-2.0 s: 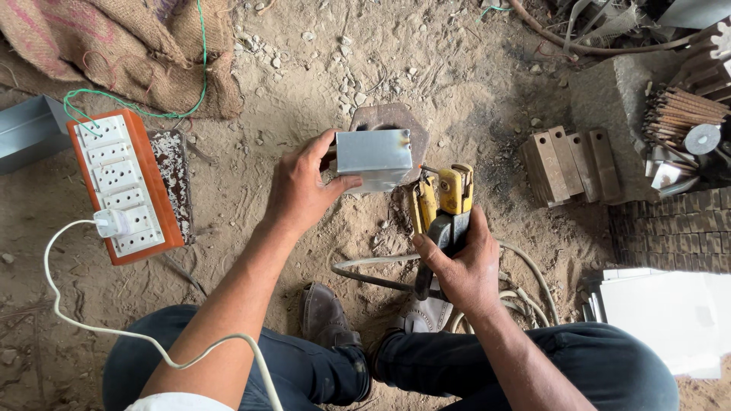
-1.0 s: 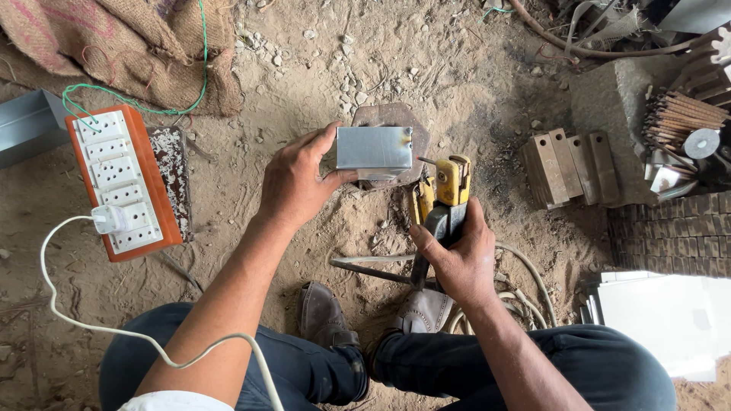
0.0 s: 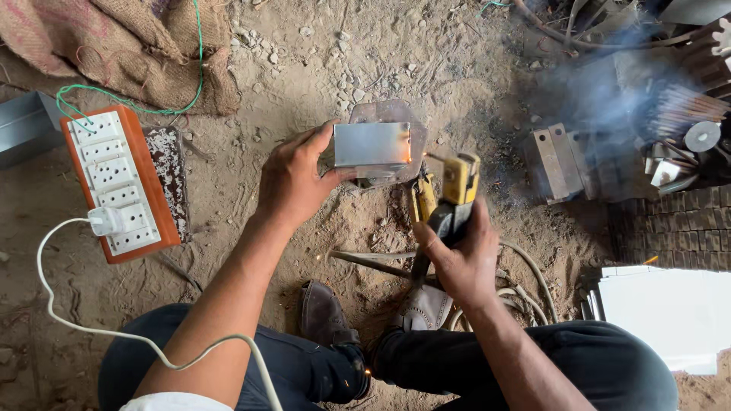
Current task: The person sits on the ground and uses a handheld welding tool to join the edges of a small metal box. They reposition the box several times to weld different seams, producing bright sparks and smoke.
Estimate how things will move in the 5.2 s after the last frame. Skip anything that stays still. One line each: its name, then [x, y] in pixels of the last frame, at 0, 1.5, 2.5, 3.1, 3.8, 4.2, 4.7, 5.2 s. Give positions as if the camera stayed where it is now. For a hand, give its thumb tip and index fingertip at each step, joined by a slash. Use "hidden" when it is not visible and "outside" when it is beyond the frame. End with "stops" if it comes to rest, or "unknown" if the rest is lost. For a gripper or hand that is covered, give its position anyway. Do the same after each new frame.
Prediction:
yellow and black welding electrode holder: [455, 202] [475, 200] [527, 192] stops
right hand: [419, 227]/[449, 201] [438, 222]/[464, 204] [486, 204]/[508, 187] stops

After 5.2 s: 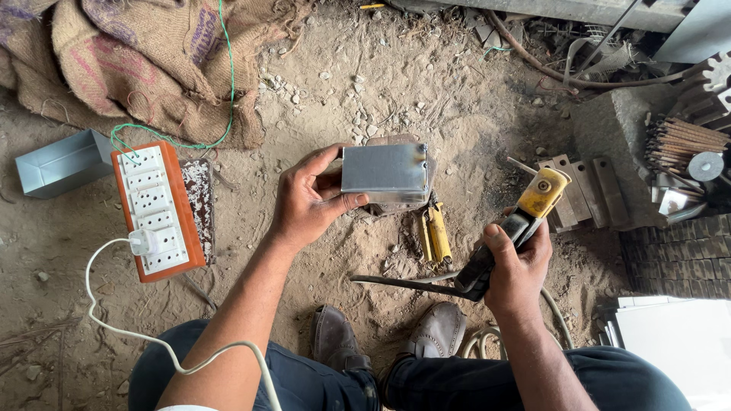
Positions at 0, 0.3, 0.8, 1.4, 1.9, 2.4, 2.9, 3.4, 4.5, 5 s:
small silver sheet-metal box: [385, 172] [379, 186] [351, 193] [361, 183] [382, 185] [388, 185] stops
yellow and black welding electrode holder: [528, 213] [526, 213] [501, 223] [468, 223] [470, 218] [470, 215] [469, 211] [472, 207] [465, 214] [469, 215]
left hand: [366, 195]/[351, 147] [366, 210]/[355, 159] [391, 212]/[395, 173] [380, 210]/[382, 166] [380, 199]/[402, 166] [371, 194]/[385, 162] [380, 202]/[378, 164] [387, 220]/[377, 177] [382, 219]/[379, 179] [381, 219]/[378, 181]
right hand: [492, 229]/[507, 212] [487, 230]/[506, 213] [467, 240]/[483, 223] [442, 237]/[458, 228] [443, 232]/[461, 224] [444, 229]/[462, 224] [442, 223]/[463, 220] [443, 220]/[465, 219] [440, 228]/[460, 228] [443, 226]/[466, 225]

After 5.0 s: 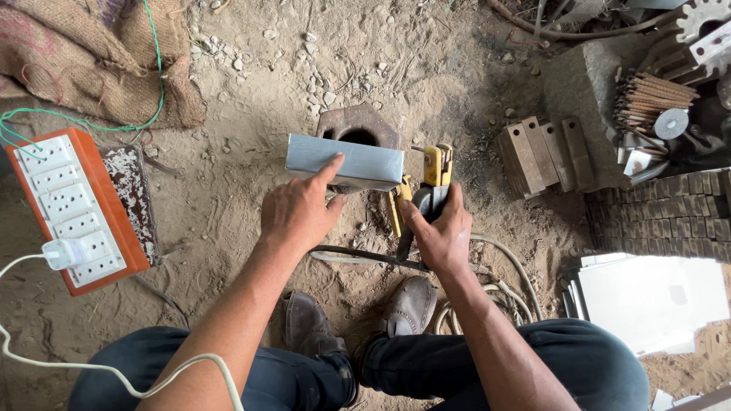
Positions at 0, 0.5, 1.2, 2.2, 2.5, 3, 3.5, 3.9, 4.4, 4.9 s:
yellow and black welding electrode holder: [433, 188] [437, 190] [429, 191] [440, 195] [433, 199] [430, 202] [428, 203] [428, 203] [429, 204] [436, 208]
left hand: [341, 200]/[334, 158] [341, 200]/[334, 158] [343, 200]/[335, 157] [345, 199]/[332, 155] [396, 253]/[379, 260] [405, 272]/[384, 266] [405, 273]/[384, 264] [406, 274]/[384, 265] [403, 274]/[385, 262] [409, 279]/[388, 268]
right hand: [406, 203]/[430, 199] [407, 203]/[432, 197] [403, 207]/[423, 199] [412, 210]/[430, 208] [406, 214]/[426, 212] [404, 216]/[424, 215] [402, 218]/[422, 213] [402, 218]/[422, 214] [404, 217]/[423, 211] [411, 222]/[428, 218]

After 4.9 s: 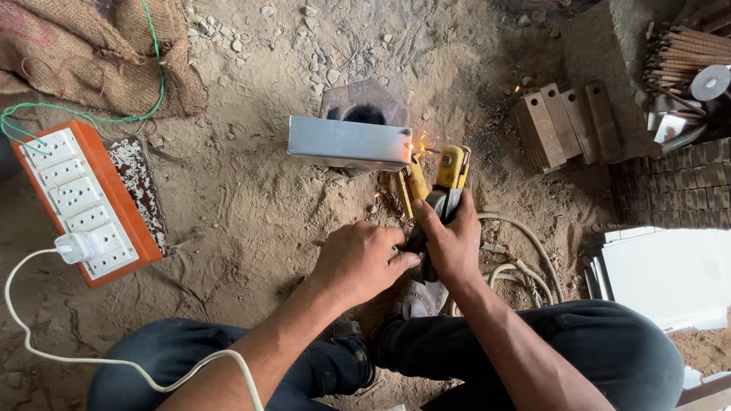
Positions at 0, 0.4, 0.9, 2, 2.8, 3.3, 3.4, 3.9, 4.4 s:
right hand: [419, 205]/[437, 200] [412, 214]/[432, 211] [409, 214]/[430, 210] [409, 213]/[430, 212] [411, 211]/[434, 203] [409, 214]/[431, 212] [412, 217]/[432, 217] [419, 211]/[442, 203] [418, 208]/[437, 203]

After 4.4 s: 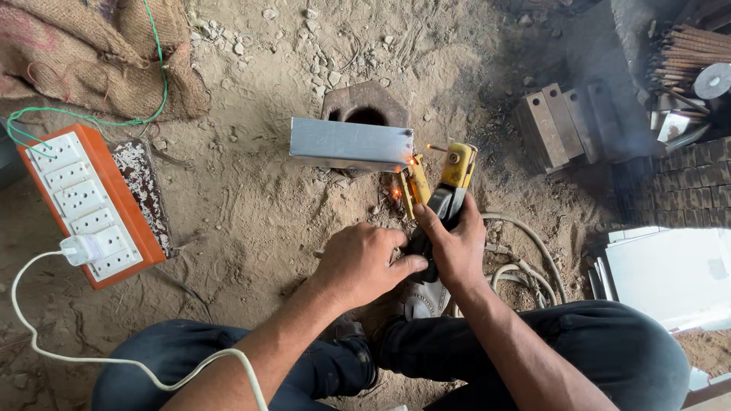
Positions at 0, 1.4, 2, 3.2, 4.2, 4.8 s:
yellow and black welding electrode holder: [450, 186] [441, 167] [450, 166] [442, 168] [460, 160] [475, 159]
left hand: [425, 268]/[396, 261] [421, 255]/[401, 243] [420, 253]/[401, 242] [419, 256]/[402, 238] [401, 242]/[393, 231] [347, 172]/[339, 119]
right hand: [420, 208]/[439, 203] [415, 196]/[444, 168] [419, 191]/[447, 171] [415, 195]/[430, 179] [430, 188]/[448, 180] [449, 176]/[457, 169]

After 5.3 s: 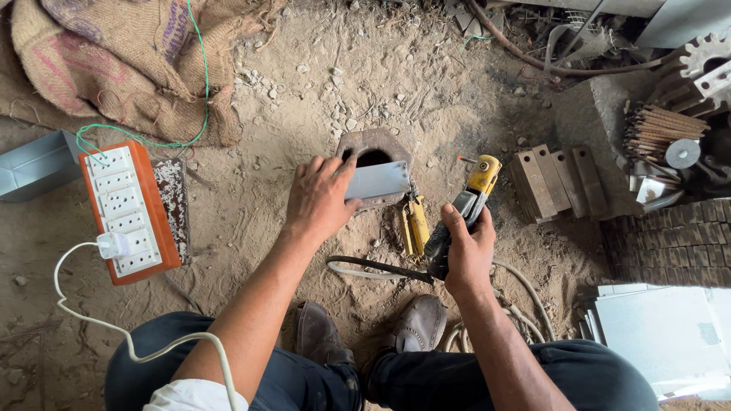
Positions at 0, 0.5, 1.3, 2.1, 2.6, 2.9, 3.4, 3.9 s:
small silver sheet-metal box: [361, 186] [355, 186] [357, 165] stops
yellow and black welding electrode holder: [472, 195] [471, 194] [456, 201] [464, 222] [435, 215] [438, 214] [440, 214] [435, 219]
left hand: [357, 208]/[350, 156] [355, 186]/[351, 180] [360, 177]/[357, 175] [362, 174]/[368, 177] [369, 189]/[377, 193] [375, 224]/[369, 196] [375, 232]/[369, 189] [379, 231]/[373, 180]
right hand: [449, 207]/[457, 202] [447, 207]/[457, 201] [429, 225]/[445, 215] [435, 248]/[450, 237] [407, 234]/[429, 225] [408, 233]/[431, 221] [411, 234]/[431, 224] [406, 237]/[428, 227]

